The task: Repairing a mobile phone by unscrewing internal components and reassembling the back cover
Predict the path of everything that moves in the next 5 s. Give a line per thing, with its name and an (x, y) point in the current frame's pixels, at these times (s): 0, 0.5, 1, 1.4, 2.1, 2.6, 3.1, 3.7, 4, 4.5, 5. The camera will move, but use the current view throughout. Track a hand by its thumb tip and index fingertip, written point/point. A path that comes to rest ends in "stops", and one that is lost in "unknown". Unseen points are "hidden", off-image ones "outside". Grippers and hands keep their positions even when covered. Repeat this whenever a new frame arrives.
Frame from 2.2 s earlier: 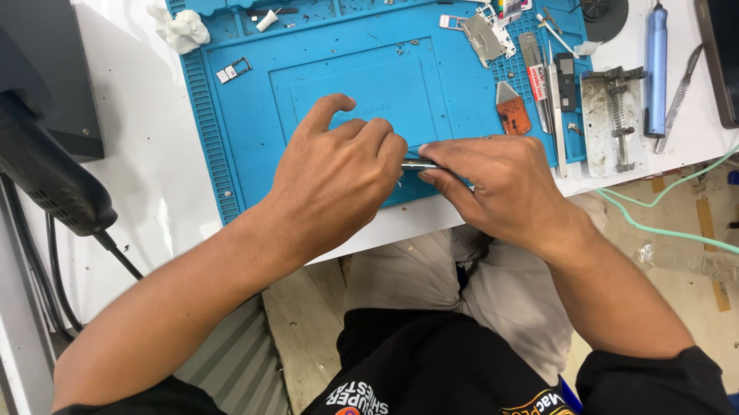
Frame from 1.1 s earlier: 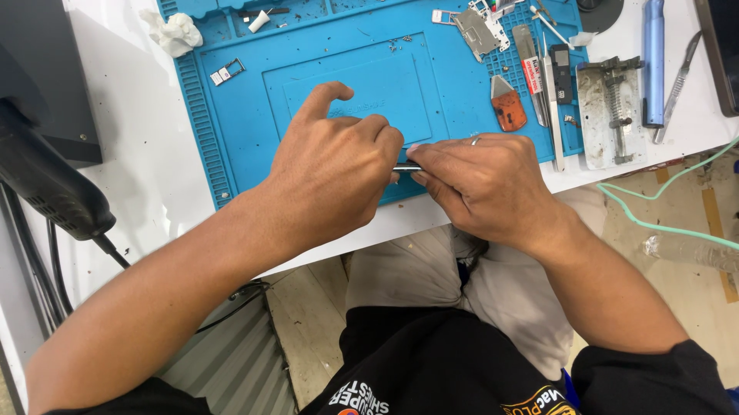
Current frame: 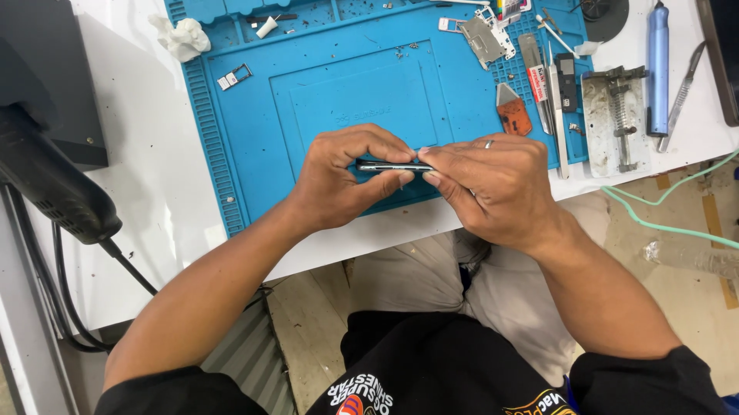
blue-grey OPPO smartphone: (420, 167) (431, 172) (441, 174) (441, 170) (451, 162) (451, 164) (465, 166) (489, 127) (479, 118) (455, 105) (453, 109)
left hand: (411, 175)/(408, 162) (406, 181)/(404, 168) (403, 182)/(402, 167) (403, 177)/(402, 160) (401, 156)/(416, 146) (409, 162)/(418, 149) (430, 159)/(431, 155) (455, 95)/(485, 80) (478, 43)/(502, 71) (409, 33)/(433, 79) (451, 77)/(452, 65)
right hand: (428, 170)/(423, 159) (457, 178)/(440, 159) (480, 184)/(461, 162) (481, 179)/(462, 159) (495, 178)/(478, 154) (492, 181)/(476, 159) (484, 181)/(474, 157) (513, 146)/(507, 135) (503, 145)/(496, 123) (485, 143)/(471, 117) (479, 147)/(465, 124)

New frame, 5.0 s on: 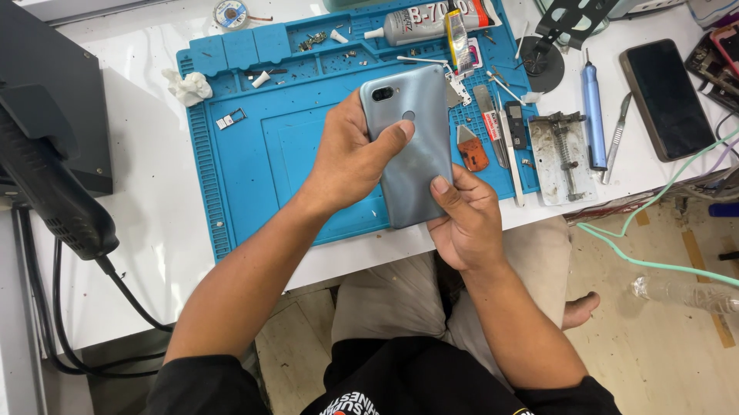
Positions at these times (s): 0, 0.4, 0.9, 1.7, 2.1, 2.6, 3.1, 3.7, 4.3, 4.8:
blue-grey OPPO smartphone: (410, 146) (411, 149) (405, 154) (426, 170) (441, 196) (447, 191) (428, 168) (450, 178) (452, 178) (481, 165)
left hand: (403, 120)/(404, 111) (407, 124)/(407, 124) (393, 129)/(396, 127) (433, 159)/(423, 105) (458, 204)/(433, 86) (453, 182)/(431, 100) (415, 125)/(403, 104) (392, 125)/(418, 92) (403, 125)/(428, 97) (255, 107)/(231, 100)
right hand: (436, 178)/(423, 159) (437, 185)/(427, 167) (432, 188)/(420, 170) (438, 186)/(436, 172) (453, 199)/(426, 215) (468, 185)/(423, 195) (481, 189)/(407, 168) (492, 174)/(445, 190) (506, 171)/(424, 176) (524, 161)/(451, 153)

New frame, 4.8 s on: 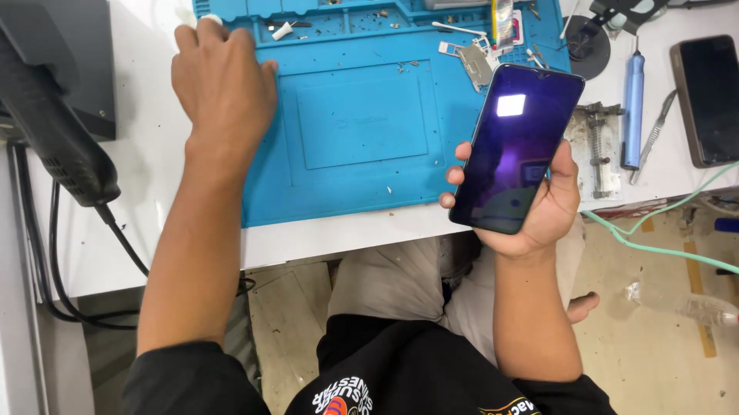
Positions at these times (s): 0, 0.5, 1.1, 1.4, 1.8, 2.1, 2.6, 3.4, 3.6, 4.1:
blue-grey OPPO smartphone: (515, 148) (528, 153) (527, 156) (520, 157) (515, 155) (516, 159) (476, 202) (461, 219) (457, 219) (445, 223)
SIM tray with white cards: hidden hidden (255, 89) (249, 87) (252, 93) (252, 99) (374, 154) (405, 176) (403, 177) (396, 183)
left hand: (274, 61)/(248, 49) (257, 65)/(253, 60) (256, 98)/(244, 86) (259, 93)/(221, 87) (250, 106)/(242, 103) (248, 111)/(237, 107) (363, 157)/(357, 150) (391, 181)/(366, 181) (390, 181)/(364, 181) (380, 180)/(355, 190)
right hand: (562, 148)/(484, 132) (576, 152)/(496, 131) (572, 160)/(492, 135) (565, 161)/(490, 136) (559, 157)/(484, 134) (558, 158)/(487, 141) (513, 185)/(453, 181) (493, 201)/(439, 199) (491, 201)/(437, 198) (480, 206)/(419, 202)

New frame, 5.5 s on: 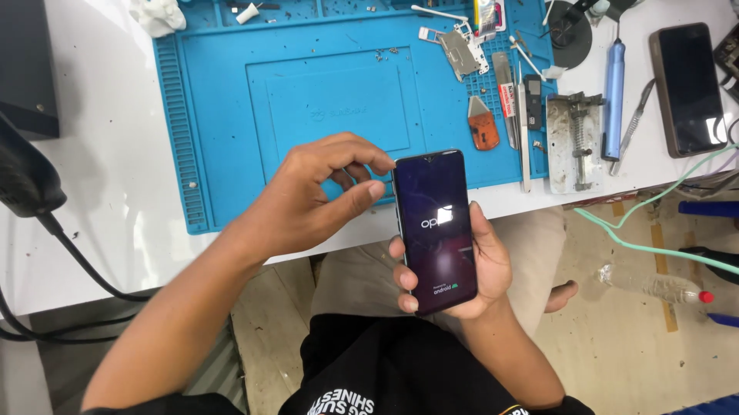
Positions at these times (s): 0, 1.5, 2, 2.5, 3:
blue-grey OPPO smartphone: (435, 232) (396, 161) (372, 127) (361, 125) (359, 126)
left hand: (380, 189)/(389, 169) (341, 116)/(345, 96) (319, 103)/(312, 90) (301, 113)/(299, 99) (297, 122)/(297, 101)
right hand: (474, 206)/(403, 219) (441, 182)/(400, 162) (383, 189)/(408, 102) (383, 177)/(392, 95) (376, 174)/(397, 112)

